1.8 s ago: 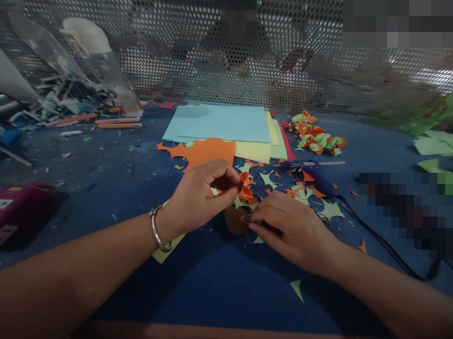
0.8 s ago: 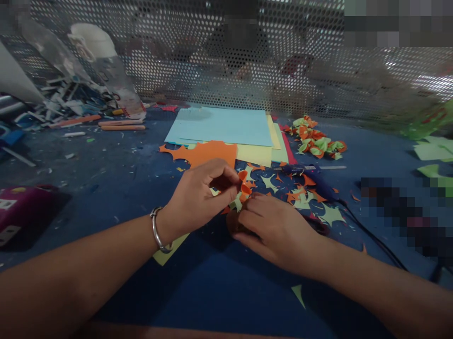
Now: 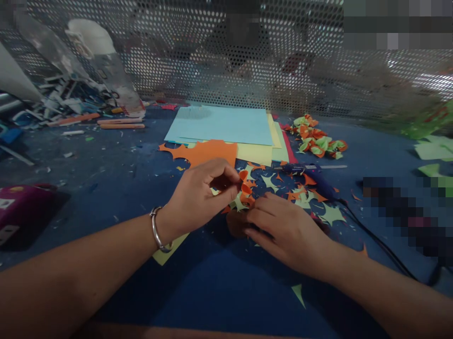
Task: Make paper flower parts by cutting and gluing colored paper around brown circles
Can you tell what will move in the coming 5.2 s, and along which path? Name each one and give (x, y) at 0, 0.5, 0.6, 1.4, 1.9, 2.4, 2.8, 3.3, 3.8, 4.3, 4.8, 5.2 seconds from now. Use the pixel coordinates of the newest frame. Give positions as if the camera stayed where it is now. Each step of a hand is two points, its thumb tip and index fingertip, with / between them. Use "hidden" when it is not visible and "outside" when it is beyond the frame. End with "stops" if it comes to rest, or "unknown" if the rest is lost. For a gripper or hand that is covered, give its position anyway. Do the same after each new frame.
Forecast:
small folded orange paper flower piece: (245, 184) (246, 190) (248, 193) (254, 210) (257, 210) (255, 197) (258, 203) (256, 202) (258, 200) (257, 199) (255, 193) (253, 190)
tiny yellow paper strip: hidden (256, 217) (263, 208) (259, 212) (258, 213) (259, 197) hidden hidden hidden hidden hidden hidden
left hand: (234, 187)/(236, 188) (234, 190)/(237, 191) (234, 194)/(238, 192) (238, 213)/(247, 214) (240, 214)/(247, 219) (241, 201)/(246, 203) (244, 204)/(249, 208) (242, 203)/(247, 208) (244, 204)/(249, 208) (243, 202)/(246, 209) (241, 197)/(245, 202) (242, 193)/(244, 198)
right hand: (247, 226)/(248, 229) (263, 212)/(262, 219) (271, 208)/(269, 212) (268, 213)/(265, 218) (269, 212)/(267, 218) (274, 198)/(270, 196) (268, 204)/(266, 201) (271, 200)/(268, 197) (268, 203)/(266, 199) (269, 203)/(268, 205) (274, 195)/(271, 196) (263, 200)/(263, 204)

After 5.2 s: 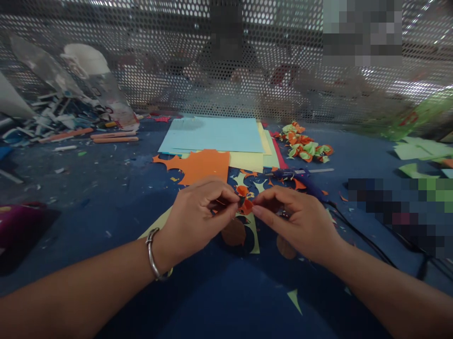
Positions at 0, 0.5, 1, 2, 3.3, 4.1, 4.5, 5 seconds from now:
small folded orange paper flower piece: (245, 199) (263, 194) (320, 135) (339, 166) stops
orange paper sheet with cut edges: (205, 167) (205, 167) (205, 167) (205, 167) (205, 167) (205, 166) (194, 120) (268, 153)
left hand: (234, 201)/(237, 206) (231, 192)/(229, 196) (231, 194)/(230, 200) (239, 232)/(229, 228) (184, 200)/(181, 199) (191, 163)/(181, 160) (182, 144)/(159, 142) (242, 200)/(230, 189)
right hand: (255, 207)/(255, 212) (267, 195)/(265, 199) (329, 129)/(317, 133) (294, 196)/(297, 201) (284, 226)/(298, 231) (282, 230)/(288, 231) (281, 228)/(282, 228) (276, 226)/(274, 213)

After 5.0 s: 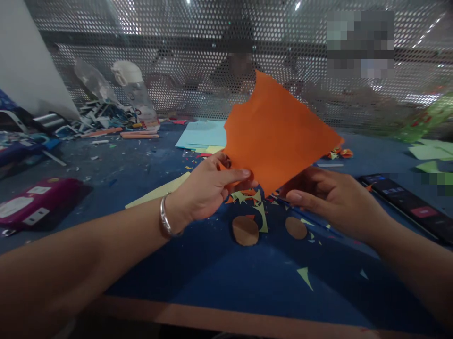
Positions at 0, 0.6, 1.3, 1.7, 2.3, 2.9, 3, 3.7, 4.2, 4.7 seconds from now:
orange paper sheet with cut edges: (275, 135) (288, 165) (258, 153) (255, 146) (259, 149) (251, 142) (251, 140) (259, 147) (256, 146) (262, 145)
larger brown cardboard circle: (246, 231) (246, 231) (246, 231) (246, 231) (248, 229) (261, 214) (262, 213) (263, 215) (265, 211) (285, 178)
left hand: (250, 174)/(240, 163) (265, 185)/(265, 193) (250, 170)/(241, 178) (242, 162)/(245, 167) (244, 163)/(243, 171) (238, 158)/(239, 164) (237, 158)/(239, 164) (241, 160)/(239, 168) (239, 160)/(238, 168) (248, 165)/(254, 174)
right hand: (282, 193)/(281, 190) (289, 188)/(305, 202) (292, 234)/(285, 223) (276, 226)/(272, 213) (249, 245)/(250, 226) (269, 206)/(271, 215) (271, 204)/(273, 212) (287, 230)/(285, 221) (267, 222)/(266, 203) (282, 193)/(287, 166)

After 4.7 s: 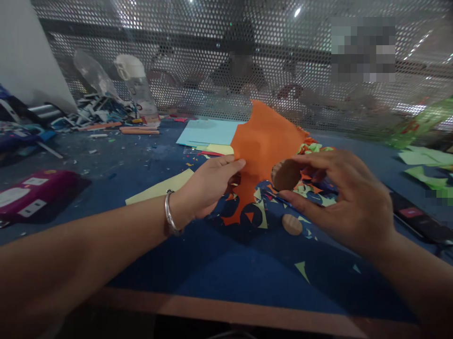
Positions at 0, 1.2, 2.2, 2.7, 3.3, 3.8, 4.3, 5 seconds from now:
orange paper sheet with cut edges: (263, 144) hidden (249, 150) (249, 151) (241, 149) (237, 147) (235, 144) (246, 153)
larger brown cardboard circle: (286, 175) (266, 191) (250, 169) (252, 169) (247, 165) (243, 162) (241, 158) (250, 167)
small dark scissors: hidden hidden (295, 197) (306, 196) (307, 203) (287, 197) (285, 192) (274, 175)
right hand: (283, 189)/(288, 163) (272, 203)/(270, 178) (297, 201)/(301, 203) (297, 190)/(304, 194) (289, 190)/(286, 188) (276, 189)/(269, 190) (272, 174)/(266, 182) (268, 166)/(256, 177)

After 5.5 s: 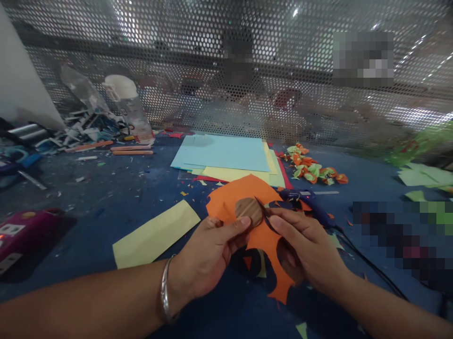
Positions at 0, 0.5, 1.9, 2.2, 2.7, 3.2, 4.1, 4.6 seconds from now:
orange paper sheet with cut edges: (244, 196) (240, 191) (233, 178) (240, 181) (252, 191) (258, 191) (258, 190) (262, 193)
larger brown cardboard circle: (249, 213) (249, 213) (236, 203) (242, 209) (251, 220) (252, 221) (252, 222) (252, 225)
small dark scissors: (273, 223) (279, 226) (290, 242) (288, 239) (290, 241) (291, 240) (289, 235) (287, 237)
left hand: (256, 220)/(250, 221) (256, 219)/(258, 216) (244, 205)/(246, 199) (250, 211)/(256, 204) (260, 224)/(260, 215) (260, 224)/(259, 207) (260, 224)/(253, 204) (262, 230)/(252, 202)
right hand: (267, 216)/(256, 217) (269, 217)/(269, 234) (277, 223)/(271, 237) (275, 223)/(274, 239) (278, 224)/(286, 251) (280, 225)/(287, 251) (279, 225)/(289, 252) (281, 228)/(282, 248)

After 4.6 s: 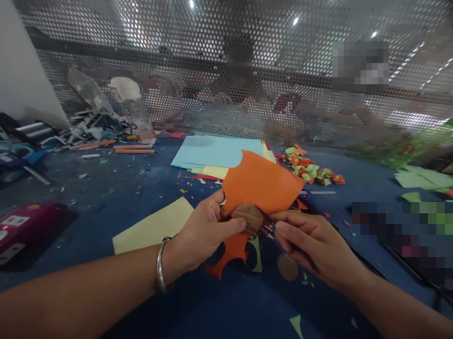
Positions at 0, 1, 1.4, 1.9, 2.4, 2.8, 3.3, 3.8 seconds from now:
orange paper sheet with cut edges: (258, 188) (268, 196) (267, 199) (265, 198) (267, 200) (273, 205) (270, 219) (258, 212)
larger brown cardboard circle: (248, 218) (249, 225) (249, 224) (249, 225) (249, 225) (248, 227) (247, 236) (241, 222)
small dark scissors: (282, 231) (282, 237) (283, 238) (286, 241) (285, 245) (284, 242) stops
left hand: (256, 223)/(249, 197) (253, 230)/(243, 201) (250, 229)/(247, 202) (252, 228)/(248, 196) (248, 229)/(248, 196) (244, 234)/(251, 192) (249, 246)/(259, 197) (239, 228)/(243, 189)
right hand: (275, 222)/(277, 242) (273, 232)/(273, 241) (274, 233)/(273, 239) (276, 231)/(286, 253) (275, 238)/(288, 257) (274, 239)/(269, 240) (273, 246)/(265, 240) (273, 254)/(267, 236)

